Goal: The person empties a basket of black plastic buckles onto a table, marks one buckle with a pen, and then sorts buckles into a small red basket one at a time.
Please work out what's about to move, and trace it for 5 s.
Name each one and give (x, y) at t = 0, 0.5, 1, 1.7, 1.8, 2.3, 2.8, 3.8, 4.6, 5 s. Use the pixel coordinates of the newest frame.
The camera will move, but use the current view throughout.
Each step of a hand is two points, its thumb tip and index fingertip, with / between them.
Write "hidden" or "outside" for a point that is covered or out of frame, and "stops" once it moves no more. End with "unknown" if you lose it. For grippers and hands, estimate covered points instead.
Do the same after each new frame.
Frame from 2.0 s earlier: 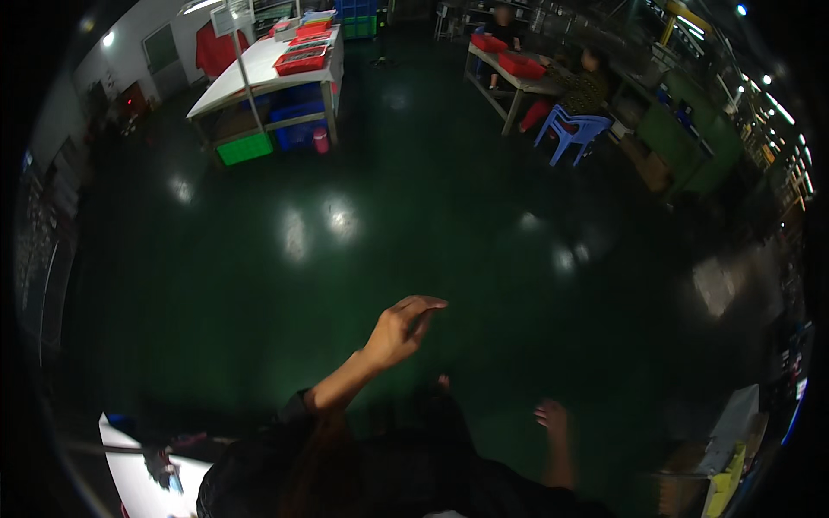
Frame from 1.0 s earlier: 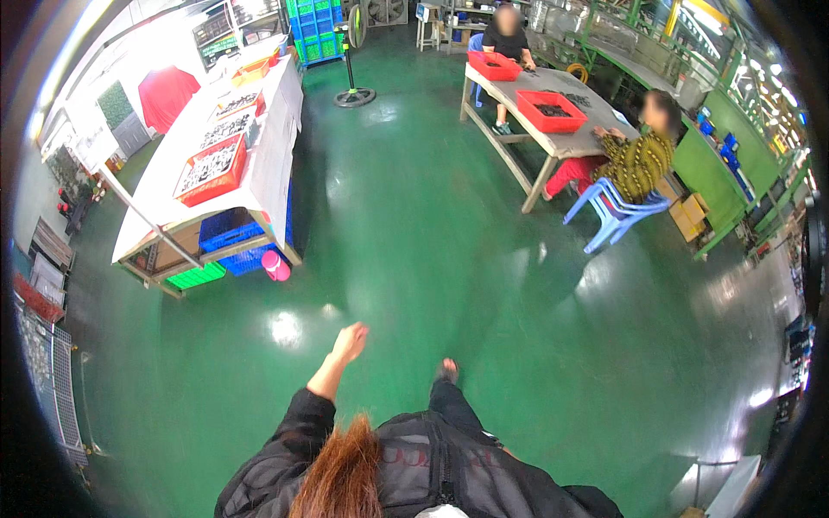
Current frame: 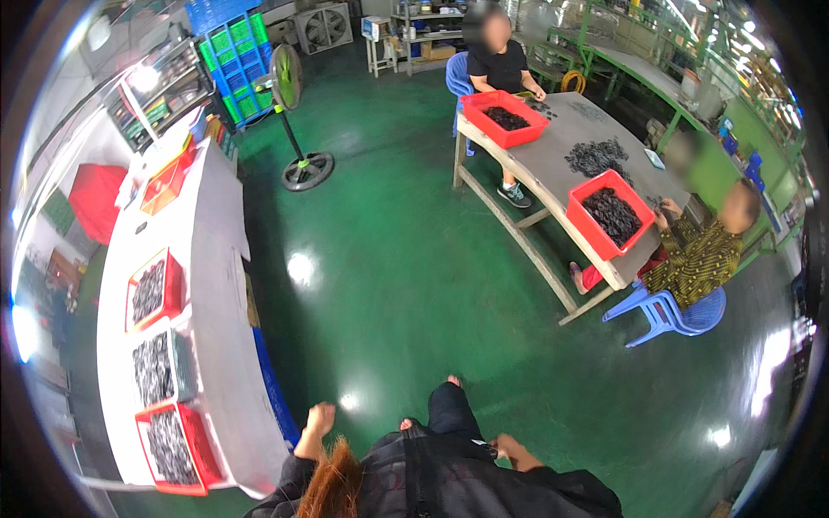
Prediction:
large red basket: (153, 291) (153, 291) (153, 291) (153, 291) (153, 291) (153, 291) (153, 291) (167, 281) (168, 265) (184, 248)
heap of black plastic buckles: (148, 290) (148, 290) (148, 290) (148, 290) (148, 290) (148, 290) (148, 290) (163, 280) (167, 261) (183, 241)
left hand: (332, 407)/(329, 411) (386, 237)/(386, 242) (385, 181)/(386, 184) (268, 284)/(271, 286) (254, 307)/(254, 310) (230, 217)/(233, 218) (127, 225)/(132, 225) (136, 239)/(142, 243) (154, 220)/(148, 237) (182, 183)/(174, 200)
right hand: (490, 451)/(491, 451) (487, 254)/(484, 258) (485, 206)/(483, 209) (364, 230)/(364, 239) (345, 233)/(344, 241) (257, 183)/(262, 189) (160, 209)/(164, 212) (115, 263)/(118, 273) (130, 216)/(130, 230) (146, 187)/(142, 203)

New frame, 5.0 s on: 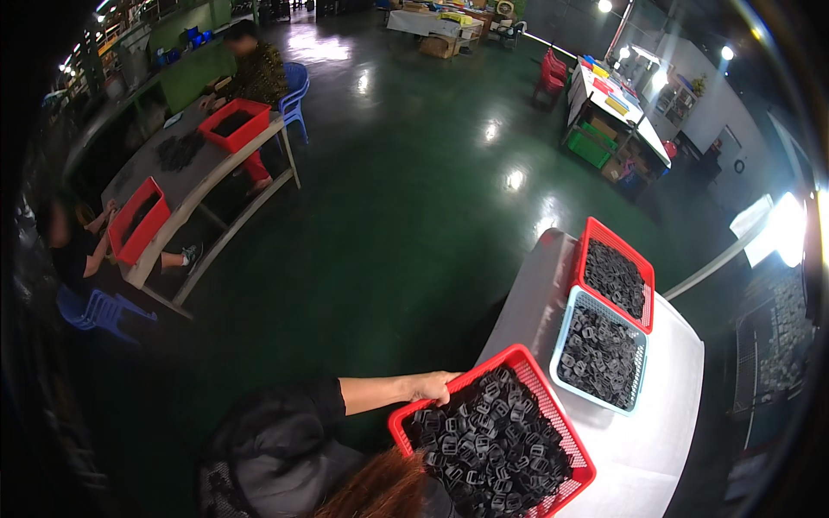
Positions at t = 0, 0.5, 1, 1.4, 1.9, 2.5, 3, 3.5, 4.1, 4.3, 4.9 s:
large red basket: (494, 440) (359, 316) (400, 175) (449, 103) (503, 89) (534, 64) (563, 62) (576, 66) (591, 75) (587, 77) (607, 96)
heap of black plastic buckles: (492, 443) (356, 317) (400, 176) (448, 107) (501, 92) (532, 67) (561, 65) (574, 69) (588, 77) (584, 79) (605, 100)
left hand: (443, 406)/(479, 381) (236, 247)/(267, 220) (342, 111)/(347, 103) (423, 52)/(423, 50) (492, 43)/(493, 44) (528, 32)/(529, 33) (556, 36)/(556, 37) (575, 41)/(577, 43) (592, 61)/(592, 61) (594, 63)/(593, 63) (607, 75)/(609, 76)
right hand: (548, 489)/(568, 464) (359, 349)/(381, 325) (452, 104)/(449, 99) (491, 62)/(490, 61) (534, 57)/(535, 58) (555, 43)/(556, 45) (578, 44)/(579, 46) (591, 53)/(592, 55) (606, 72)/(607, 72) (605, 76)/(605, 76) (616, 84)/(619, 86)

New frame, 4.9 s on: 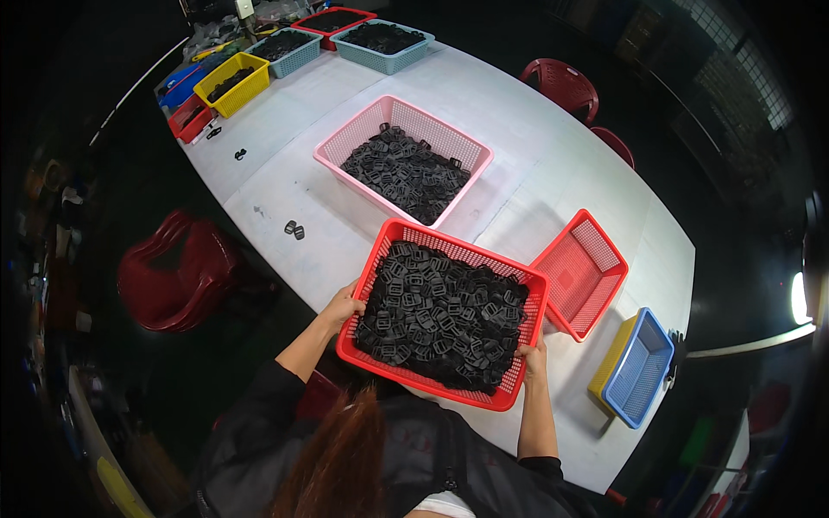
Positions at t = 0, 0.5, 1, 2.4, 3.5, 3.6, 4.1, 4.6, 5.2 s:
large red basket: (443, 315) (454, 304) (454, 304) (450, 305) (396, 240) (397, 241) (400, 237) (403, 245) (409, 244)
heap of black plastic buckles: (440, 317) (444, 313) (444, 313) (449, 304) (397, 228) (400, 223) (406, 204) (416, 188) (430, 160)
pink basket of buckles: (403, 164) (403, 164) (428, 119) (456, 107) stops
left hand: (361, 312)/(373, 275) (345, 129)/(351, 145) (377, 90)/(378, 93) (401, 224)/(413, 229) (332, 153)/(344, 160) (331, 153)/(342, 161) (347, 141)/(357, 149) (367, 135)/(378, 143) (373, 129)/(384, 137)
right hand: (516, 351)/(530, 316) (478, 179)/(492, 167) (457, 114)/(470, 111) (507, 321)/(513, 302) (469, 229)/(470, 218) (473, 228)/(473, 217) (495, 192)/(496, 190) (502, 195)/(494, 188) (496, 197)/(487, 191)

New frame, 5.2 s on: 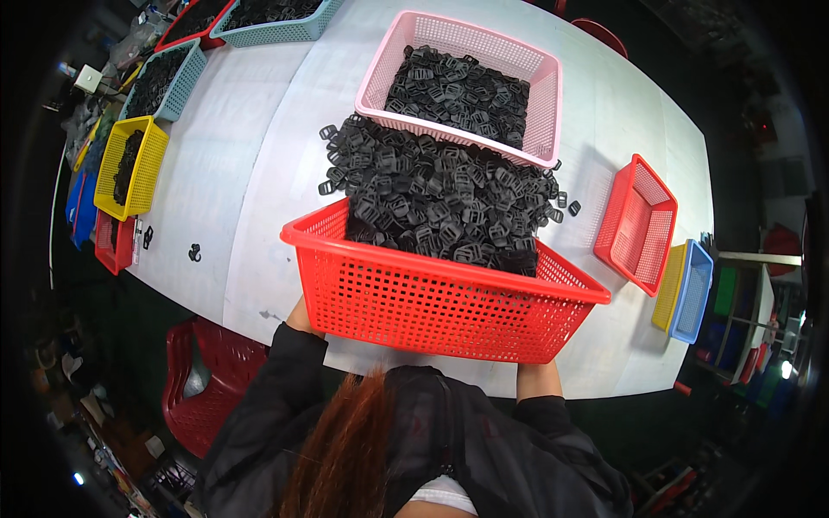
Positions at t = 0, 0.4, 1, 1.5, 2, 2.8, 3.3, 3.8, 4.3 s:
large red basket: (440, 285) (452, 256) (468, 226) (470, 213) (464, 233) (464, 280) (484, 288) (556, 417) (719, 133)
heap of black plastic buckles: (440, 194) (439, 166) (324, 198) stops
left hand: (344, 204)/(364, 200) (342, 213)/(363, 209) (358, 236)/(368, 240) (349, 222)/(365, 246) (350, 245)/(368, 271) (350, 283)/(364, 318) (351, 296)/(360, 331) (466, 264)/(514, 260) (637, 245)/(621, 208)
right hand: (558, 269)/(540, 245) (554, 272)/(538, 250) (538, 263)/(520, 257) (530, 256)/(510, 259) (531, 274)/(513, 284) (525, 326)/(509, 334) (539, 337)/(526, 339) (672, 351)/(667, 314) (737, 193)/(749, 197)

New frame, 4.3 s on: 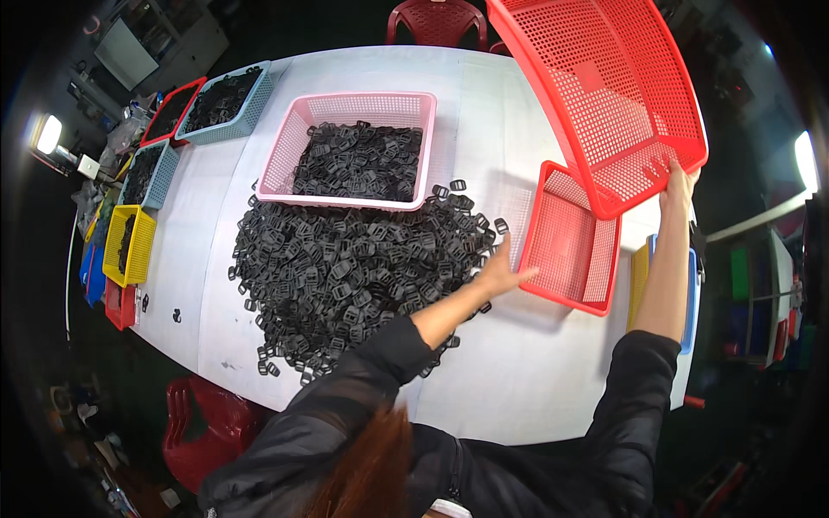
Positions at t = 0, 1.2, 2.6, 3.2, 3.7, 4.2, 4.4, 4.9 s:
large red basket: (598, 91) (535, 187) hidden hidden (521, 197) stops
small red basket: (567, 242) (560, 344) (560, 344) (560, 344) (560, 344) (560, 344) (552, 337) (560, 341)
black and silver marker pen: hidden hidden (132, 311) (128, 313) (158, 290) (612, 391) (624, 356) (619, 322)
black pen cap: hidden hidden hidden hidden (156, 283) (615, 383) (625, 350) (620, 316)
left hand: (530, 272)/(509, 234) outside (140, 352)/(133, 340) (151, 346)/(146, 339) (159, 321)/(152, 313) (339, 361)/(344, 348) (362, 373)/(375, 365) (337, 387)/(346, 384)
right hand: (672, 160)/(697, 159) (633, 173)/(656, 165) (131, 308)/(132, 308) (127, 310)/(128, 308) (160, 291)/(160, 287) (604, 379)/(612, 384) (618, 349)/(630, 349) (608, 321)/(615, 317)

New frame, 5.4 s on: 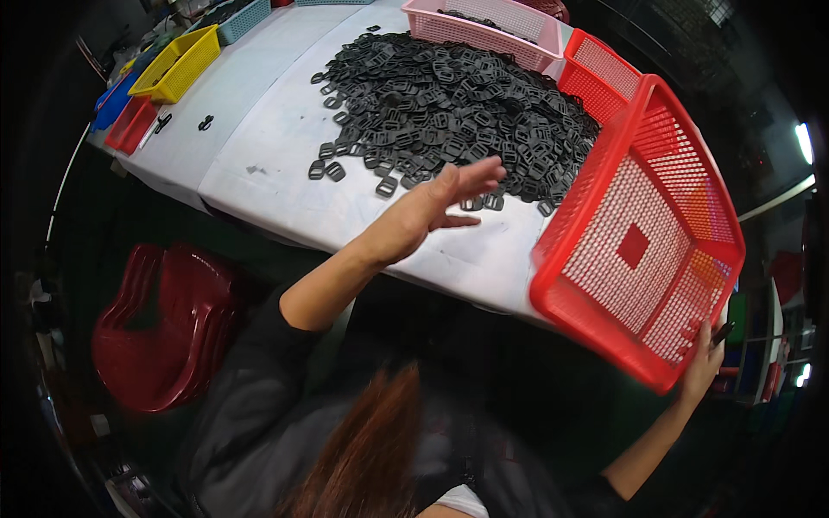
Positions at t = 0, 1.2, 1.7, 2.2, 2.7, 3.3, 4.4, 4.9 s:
small red basket: (637, 240) (431, 346) stops
black and silver marker pen: (719, 337) (538, 377) (598, 225) (517, 217) (491, 235) (525, 266) (502, 224) (496, 222)
black pen cap: (724, 332) (537, 371) (595, 217) (514, 205) (484, 221) (411, 178) hidden hidden
black plastic buckle: (317, 170) (317, 170) (317, 173) (447, 233) (454, 233) (464, 233) (458, 222) (456, 222)
left hand: (446, 160)/(492, 164) (337, 329)/(326, 303) (306, 178)/(297, 168) (443, 235)/(439, 226) (490, 218)/(495, 205) (398, 162)/(410, 153) (458, 236)/(451, 217) unknown
right hand: (709, 323)/(712, 309) (525, 377)/(534, 373) (596, 236)/(601, 220) (514, 226)/(515, 216) (490, 250)/(483, 249) (526, 281)/(518, 263) (485, 214)/(486, 220) (481, 213)/(482, 219)

